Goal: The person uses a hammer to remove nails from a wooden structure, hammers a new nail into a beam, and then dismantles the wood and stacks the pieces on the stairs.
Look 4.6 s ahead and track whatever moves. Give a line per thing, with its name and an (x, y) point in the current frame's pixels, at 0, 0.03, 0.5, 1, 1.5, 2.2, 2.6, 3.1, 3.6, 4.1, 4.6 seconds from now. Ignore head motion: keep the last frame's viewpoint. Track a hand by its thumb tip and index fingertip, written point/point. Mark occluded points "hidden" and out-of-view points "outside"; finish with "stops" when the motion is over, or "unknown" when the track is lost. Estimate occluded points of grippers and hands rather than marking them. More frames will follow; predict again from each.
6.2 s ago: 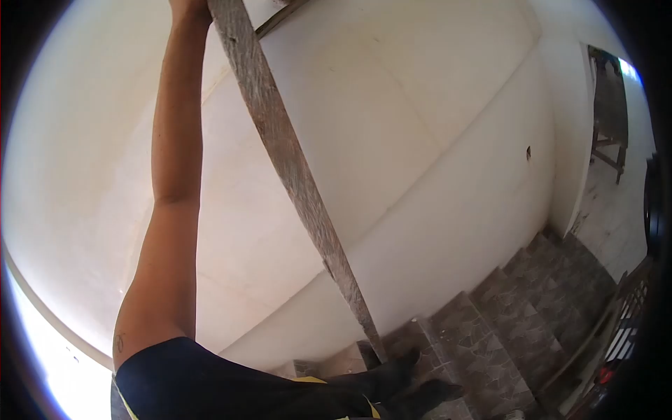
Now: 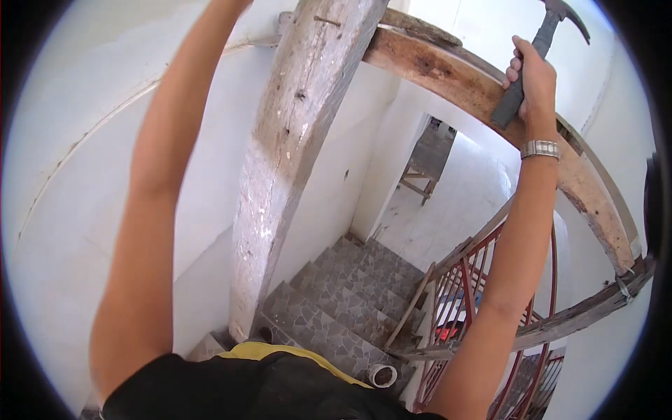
claw hammer with grey handle: (541, 46) (541, 46) (530, 33) (467, 7) outside (406, 2) (414, 5) (434, 69) (334, 74) (395, 77) (370, 101)
wide weathered grey plank: (281, 152) (281, 152) (317, 151) (325, 188) (288, 224) (301, 147) (290, 147) (313, 152) (327, 156) (326, 154) (330, 158)

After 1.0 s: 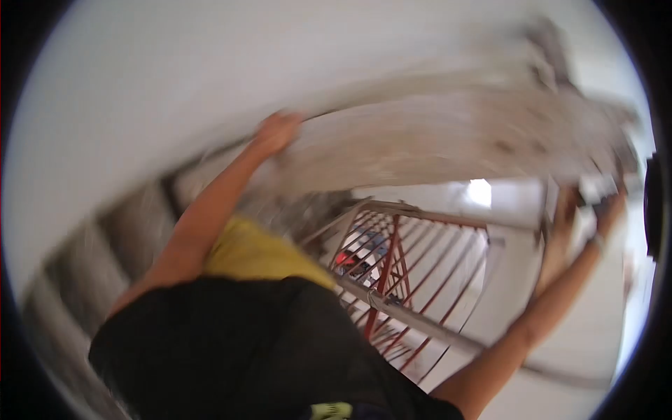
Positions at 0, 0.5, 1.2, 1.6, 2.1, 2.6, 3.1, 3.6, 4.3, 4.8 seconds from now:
claw hammer with grey handle: (603, 199) (620, 166) (602, 177) (604, 215) (578, 292) (580, 286) (576, 287) (558, 237) (581, 313) (574, 260)
wide weathered grey plank: (420, 142) (363, 144) (459, 118) (478, 138) (458, 127) (458, 136) stops
left hand: (300, 114)/(297, 126) (300, 117)/(296, 131) (339, 90)/(336, 101) (614, 107)/(599, 71) (613, 123)/(593, 108) (607, 116)/(591, 98) (614, 118)/(588, 98) stops
right hand: (610, 187)/(616, 177) (614, 148)/(607, 156) (614, 159)/(599, 166) (617, 201)/(596, 205) (563, 272)/(546, 280) (568, 252)/(553, 262) (561, 258)/(550, 265) (535, 231)/(527, 240) (564, 278)/(553, 290) (557, 243)/(545, 250)

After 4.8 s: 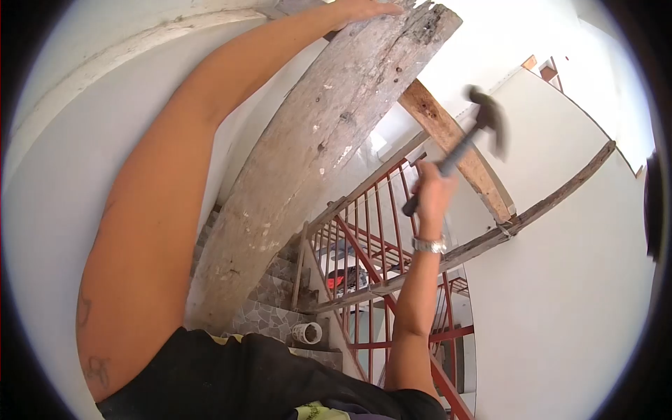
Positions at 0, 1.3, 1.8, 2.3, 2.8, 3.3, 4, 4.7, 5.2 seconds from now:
claw hammer with grey handle: (459, 153) (555, 189) (455, 137) (410, 138) (407, 126) (316, 294) (307, 306) (299, 317) (333, 310)
left hand: (400, 8)/(365, 15) (400, 11)/(365, 12) (399, 11)/(363, 9) (401, 6)/(366, 11) (398, 8)/(364, 12) (409, 16)/(392, 22) outside/(376, 5) outside (365, 16)/(363, 10)
right hand: (432, 159)/(427, 173) (501, 158)/(499, 167) (426, 152)/(431, 162) (395, 154)/(401, 165) (395, 148)/(398, 158) (315, 306)/(319, 305) (289, 349)/(292, 354) (297, 327)/(296, 333) (323, 322)/(321, 326)

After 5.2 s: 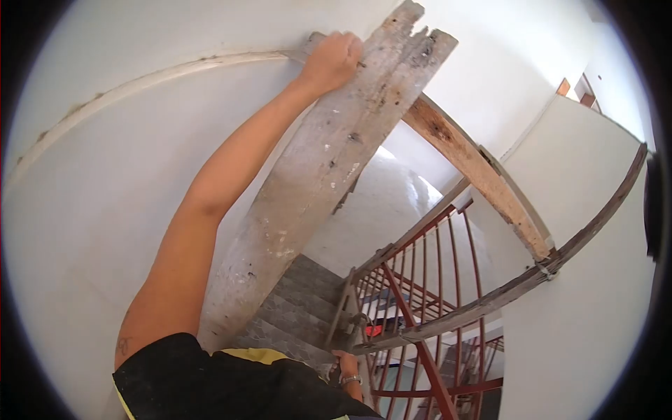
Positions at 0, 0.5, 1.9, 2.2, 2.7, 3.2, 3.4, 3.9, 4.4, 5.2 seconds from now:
claw hammer with grey handle: (349, 341) (337, 351) (432, 144) (396, 104) (406, 100) (409, 104) (440, 84) (418, 114) (407, 112) (514, 86)
wide weathered grey plank: (310, 173) (310, 173) (310, 173) (310, 173) (310, 173) (304, 192) (302, 190) (301, 191) (297, 191) (303, 185)
metal nail: (360, 65) (351, 46) (372, 53) (370, 58) (368, 61) (365, 63) (365, 63) (365, 63) hidden hidden
left hand: (355, 46)/(356, 42) (345, 59)/(349, 64) (370, 59)/(370, 55) (368, 63)/(368, 59) (363, 68)/(367, 60) (320, 92)/(320, 101) (316, 91)/(319, 106) stops
right hand: (336, 352)/(333, 355) (319, 358)/(317, 364) (401, 174)/(409, 197) (384, 118)/(399, 141) (396, 122)/(416, 146) (402, 120)/(417, 131) (421, 108)/(435, 128) (414, 129)/(433, 144) (407, 139)/(420, 148) (473, 99)/(481, 128)

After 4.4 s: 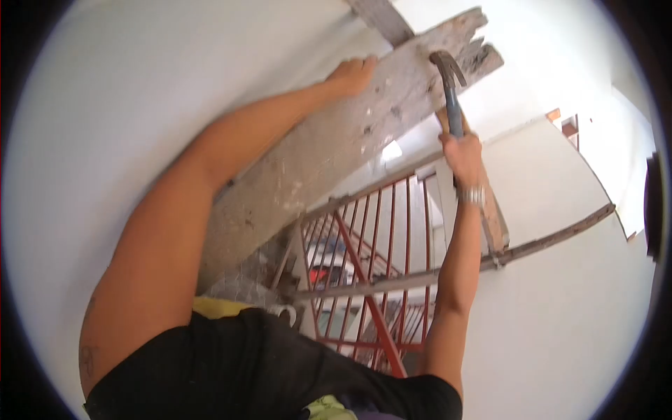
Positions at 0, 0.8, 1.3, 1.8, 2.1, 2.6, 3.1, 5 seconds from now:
claw hammer with grey handle: (454, 112) (555, 157) (476, 123) (448, 118) (613, 186) (537, 116) (477, 126) hidden
right hand: (447, 136)/(452, 145) (523, 145)/(520, 168) (456, 143)/(462, 152) (442, 144)/(446, 146) (573, 136)/(567, 143) (504, 118)/(506, 125) (464, 142)/(469, 144) unknown

